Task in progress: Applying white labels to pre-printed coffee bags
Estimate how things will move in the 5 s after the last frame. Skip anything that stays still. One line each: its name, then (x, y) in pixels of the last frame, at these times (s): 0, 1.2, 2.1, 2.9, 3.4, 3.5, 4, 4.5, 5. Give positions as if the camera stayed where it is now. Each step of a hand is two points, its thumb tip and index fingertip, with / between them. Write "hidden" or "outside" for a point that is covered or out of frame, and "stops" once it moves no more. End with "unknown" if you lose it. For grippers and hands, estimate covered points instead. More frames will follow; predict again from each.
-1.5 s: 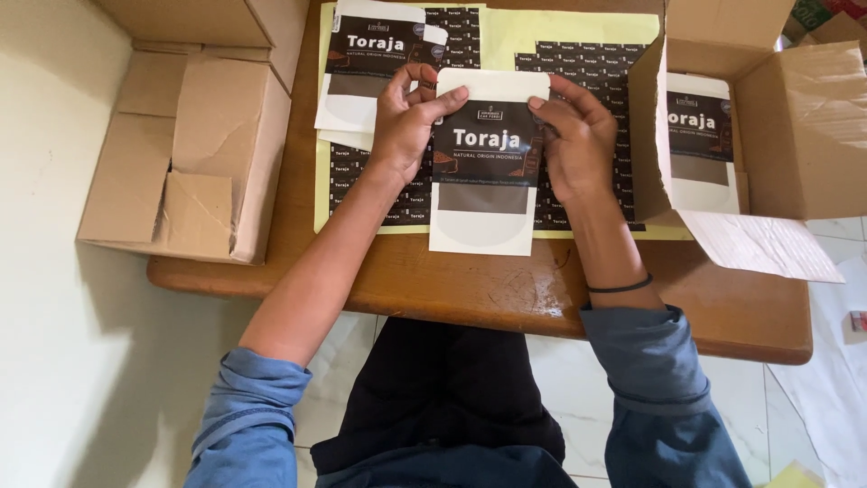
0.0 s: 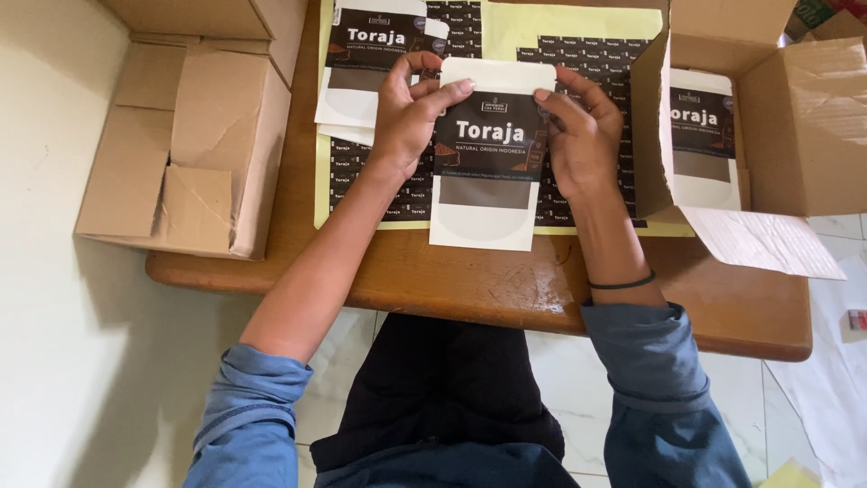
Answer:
white coffee pouch with dark Toraja label: (490, 152) (492, 160) (490, 164) (490, 172) (488, 176) (488, 173) (484, 171) (484, 164) (488, 158)
left hand: (470, 88)/(442, 65) (482, 94)/(456, 69) (483, 97)/(460, 76) (493, 108)/(472, 82) (496, 109)/(472, 87) (495, 109)/(473, 86) (491, 107)/(463, 84) (485, 100)/(458, 75) (481, 95)/(454, 68)
right hand: (538, 98)/(556, 72) (529, 104)/(548, 73) (521, 108)/(537, 76) (510, 111)/(523, 77) (508, 115)/(520, 77) (508, 115)/(521, 77) (508, 113)/(522, 77) (517, 105)/(533, 73) (527, 98)/(545, 69)

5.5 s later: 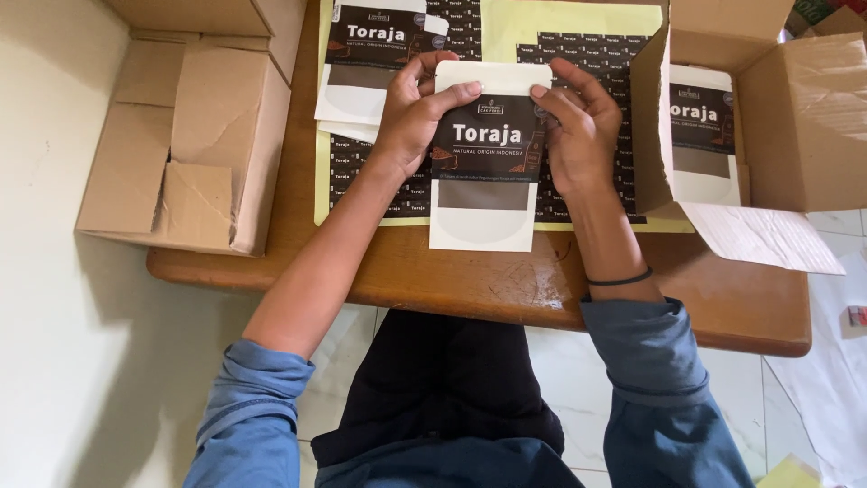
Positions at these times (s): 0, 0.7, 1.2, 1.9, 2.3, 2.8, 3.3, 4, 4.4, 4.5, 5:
white coffee pouch with dark Toraja label: (488, 155) (494, 148) (498, 147) (497, 147) (497, 152) (505, 142) (500, 114) (497, 70) (486, 56) (493, 50) (497, 38)
left hand: (476, 89)/(456, 60) (467, 83)/(446, 55) (461, 78)/(439, 55) (464, 81)/(439, 57) (470, 87)/(445, 59) (504, 134)/(484, 105) (496, 115)/(489, 100) (495, 109)/(453, 102) (491, 106)/(451, 86) (491, 118)/(454, 92) (488, 112)/(471, 104)
right hand: (532, 94)/(550, 64) (543, 91)/(564, 64) (547, 90)/(569, 63) (539, 90)/(561, 64) (538, 90)/(557, 70) (542, 86)/(559, 87) (509, 113)/(523, 99) (512, 101)/(515, 90) (492, 123)/(502, 101) (496, 118)/(506, 94) (500, 116)/(509, 95)

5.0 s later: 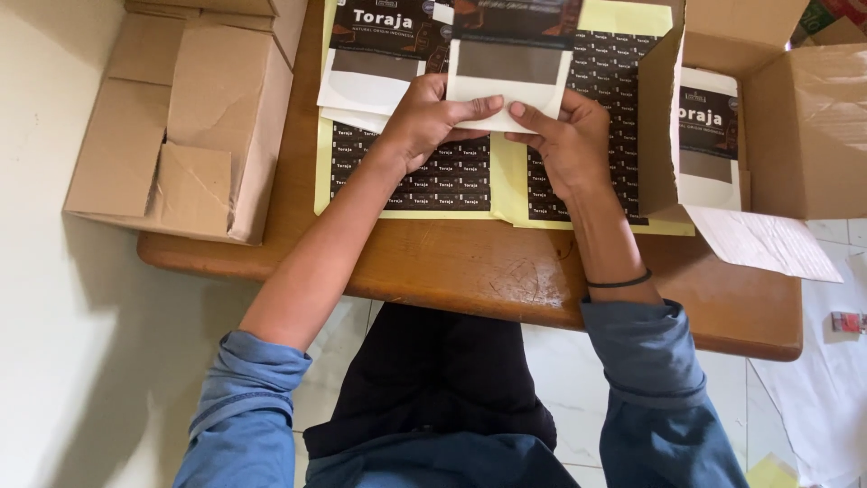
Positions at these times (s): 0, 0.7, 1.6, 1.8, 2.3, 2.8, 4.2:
white coffee pouch with dark Toraja label: (513, 30) (518, 37) (523, 33) (528, 30) (527, 33) (509, 36) (519, 51)
left hand: (501, 106)/(482, 97) (508, 109)/(499, 97) (503, 88)/(502, 95) (491, 74)/(487, 95) (505, 81)/(502, 76) (517, 95)/(502, 85) (493, 75)/(470, 101)
right hand: (512, 110)/(521, 90) (516, 109)/(522, 84) (532, 87)/(533, 90) (556, 77)/(546, 77) (535, 83)/(533, 80) (521, 93)/(524, 88) (545, 83)/(539, 82)

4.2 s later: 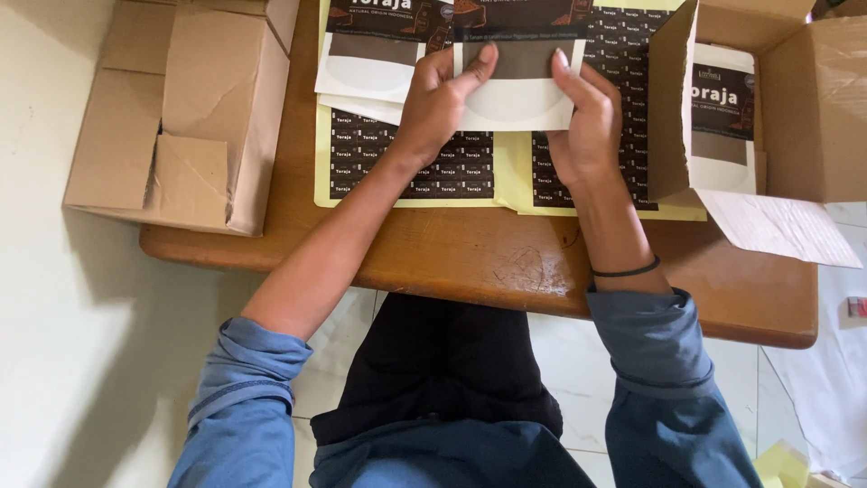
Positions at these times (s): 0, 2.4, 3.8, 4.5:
right hand: (550, 61)/(543, 60) (556, 61)/(551, 63) (537, 73)/(534, 77) (552, 59)/(563, 101)

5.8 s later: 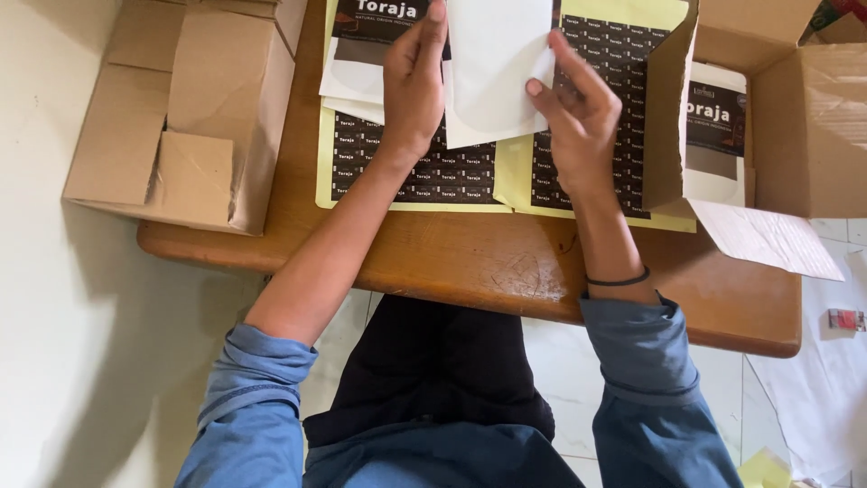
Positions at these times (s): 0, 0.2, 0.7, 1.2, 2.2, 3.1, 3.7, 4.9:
white coffee pouch with dark Toraja label: (499, 49) (498, 48) (519, 37) (517, 32) (522, 35) (527, 44) (531, 58) (517, 82)
left hand: (437, 13)/(429, 70) (431, 15)/(436, 67) (505, 58)/(492, 54) (512, 86)/(501, 73) (506, 65)/(505, 52) (502, 60)/(511, 63) (517, 76)/(517, 78) (512, 96)/(501, 76)
right hand: (530, 86)/(549, 40) (517, 102)/(541, 52) (524, 100)/(534, 77) (513, 106)/(522, 88) (545, 75)/(537, 70) (562, 67)/(545, 56) (537, 87)/(549, 69) (521, 104)/(536, 78)

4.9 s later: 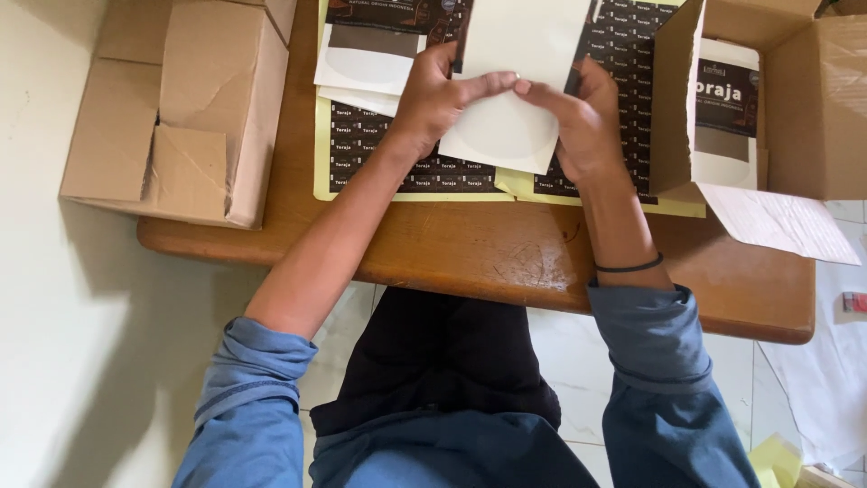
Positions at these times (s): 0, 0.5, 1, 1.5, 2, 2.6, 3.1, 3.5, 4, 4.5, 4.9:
white coffee pouch with dark Toraja label: (516, 65) (520, 68) (520, 73) (519, 80) (522, 93) (507, 111) (503, 133) (495, 135) (508, 137) (506, 146) (502, 142)
left hand: (511, 80)/(500, 59) (498, 48)/(482, 82) (510, 71)/(502, 67) (510, 75)/(500, 63) (507, 63)/(465, 78) (501, 57)/(466, 93) (511, 71)/(507, 80) (510, 71)/(507, 73) (519, 64)/(489, 82) (521, 71)/(499, 90) (516, 67)/(482, 81)
right hand: (521, 88)/(536, 60) (548, 62)/(585, 63) (534, 73)/(540, 59) (537, 74)/(574, 55) (553, 63)/(555, 67) (542, 66)/(536, 68) (525, 83)/(534, 67) (519, 76)/(526, 77) (532, 73)/(539, 70) (530, 76)/(548, 51) (533, 75)/(555, 48)

